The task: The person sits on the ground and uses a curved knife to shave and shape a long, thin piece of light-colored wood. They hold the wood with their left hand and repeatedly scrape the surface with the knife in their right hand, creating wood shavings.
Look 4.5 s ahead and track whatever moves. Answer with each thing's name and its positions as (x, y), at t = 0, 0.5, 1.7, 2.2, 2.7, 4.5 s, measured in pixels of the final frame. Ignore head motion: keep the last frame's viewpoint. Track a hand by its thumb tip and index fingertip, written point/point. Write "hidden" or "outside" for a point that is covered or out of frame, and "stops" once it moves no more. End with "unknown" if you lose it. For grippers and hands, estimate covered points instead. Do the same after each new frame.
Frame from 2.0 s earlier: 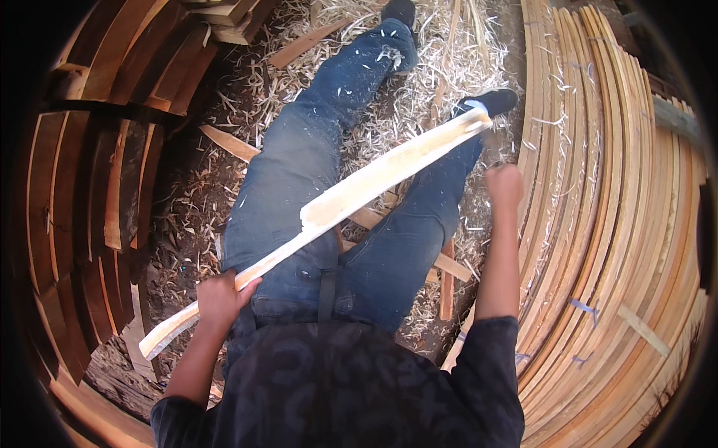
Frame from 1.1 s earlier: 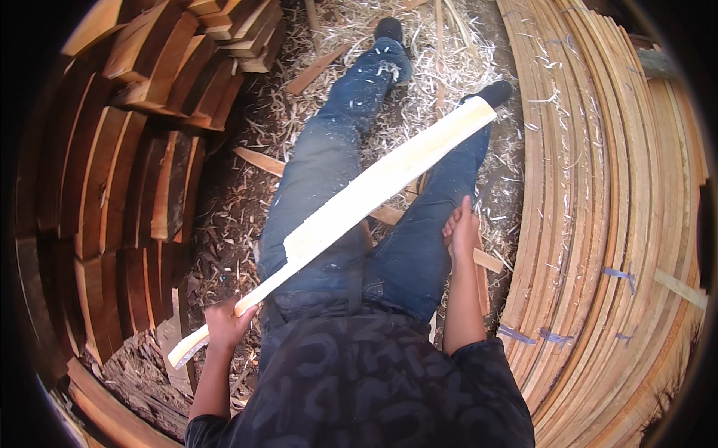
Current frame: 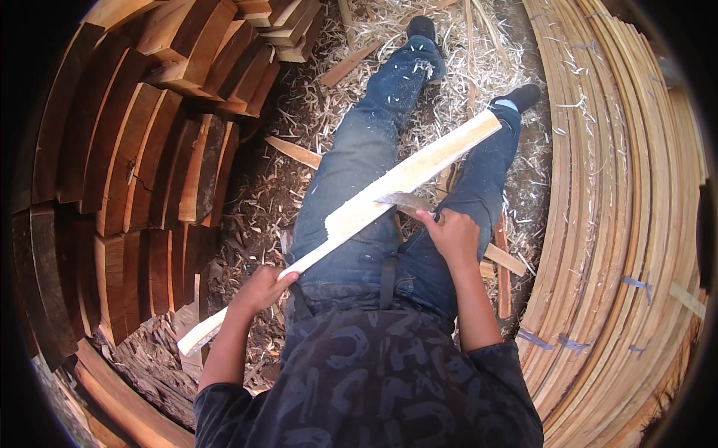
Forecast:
long pale carved wooden piece: (352, 215) (353, 221) (348, 231) (347, 229) (344, 229) (336, 221)
curved knife: (413, 203) (500, 184) (492, 181) (448, 192) (484, 180) (438, 190)
left hand: (296, 274)/(283, 284) (293, 279)/(277, 292) (290, 276)/(262, 296) (284, 276)/(261, 288) (281, 280)/(258, 293) (276, 276)/(255, 288)
right hand: (419, 212)/(443, 228) (499, 196)/(500, 222) (485, 189)/(476, 218) (453, 202)/(465, 221) (480, 191)/(492, 213) (467, 186)/(477, 207)

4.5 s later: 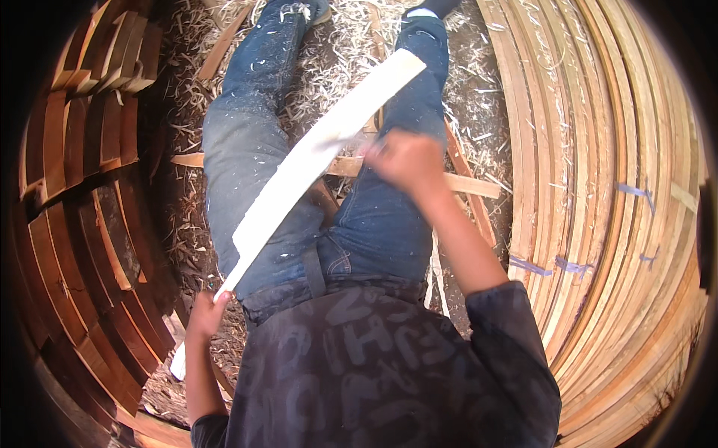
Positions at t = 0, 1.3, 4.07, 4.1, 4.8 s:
long pale carved wooden piece: (267, 211) (278, 211) (285, 174) (284, 177) (282, 179)
curved knife: (353, 142) hidden (431, 75) (424, 75) (401, 89)
left hand: (228, 292)/(218, 309) (237, 289)/(226, 304) (239, 261)/(226, 274) stops
right hand: (385, 127)/(411, 145) (500, 108)/(493, 140) (434, 89)/(452, 111) (428, 94)/(447, 114) (411, 100)/(437, 117)

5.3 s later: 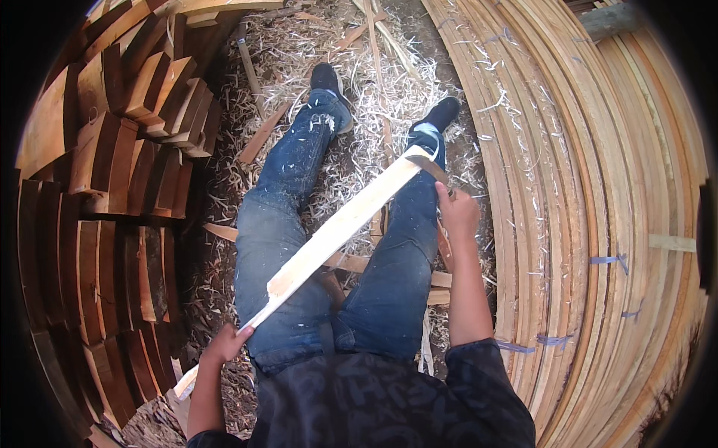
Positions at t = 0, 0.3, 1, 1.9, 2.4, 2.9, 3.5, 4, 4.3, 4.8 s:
long pale carved wooden piece: (301, 265) (301, 261) (306, 265) (296, 288) (300, 280) (303, 282) (309, 285) (312, 284) (307, 284) (316, 276)
curved knife: (433, 169) (427, 180) (444, 162) (380, 225) (399, 177) (417, 156) (435, 180) (387, 229) (393, 201) (461, 176)
left hand: (251, 326)/(235, 341) (253, 326)/(239, 336) (256, 329)/(240, 342) (246, 346)/(244, 365) (253, 341)/(244, 362) (253, 339)/(252, 357) (259, 337)/(253, 362) (270, 346)/(253, 361) (275, 344)/(255, 360) (276, 340)/(257, 354)
right hand: (426, 192)/(438, 212) (423, 196)/(440, 214) (435, 186)/(446, 208) (388, 239)/(402, 254) (408, 187)/(430, 199) (416, 176)/(435, 193) (433, 190)/(425, 218) (387, 238)/(397, 255) (396, 212)/(419, 228) (457, 185)/(454, 214)

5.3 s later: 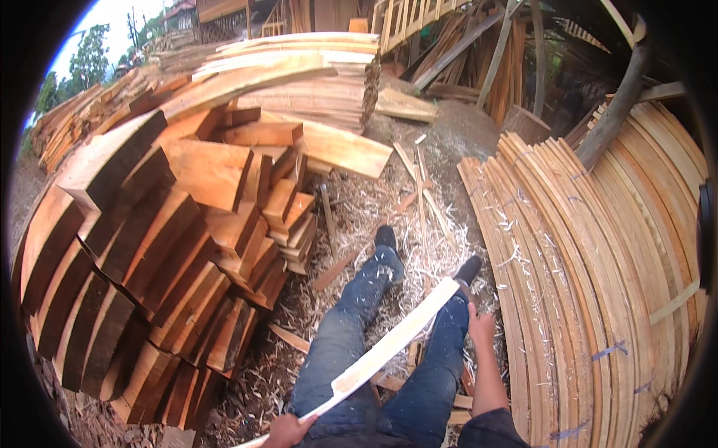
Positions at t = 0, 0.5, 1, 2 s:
long pale carved wooden piece: (360, 372) (350, 367) (363, 365) (378, 385)
curved knife: (467, 292) (399, 343) (473, 294) (470, 314)
left hand: (314, 418)/(292, 430) (304, 416)/(291, 425) (309, 415)/(296, 421) (334, 390)/(323, 369)
right hand: (465, 306)/(469, 323) (412, 345)/(427, 355) (474, 314)/(490, 327) (450, 333)/(449, 331)

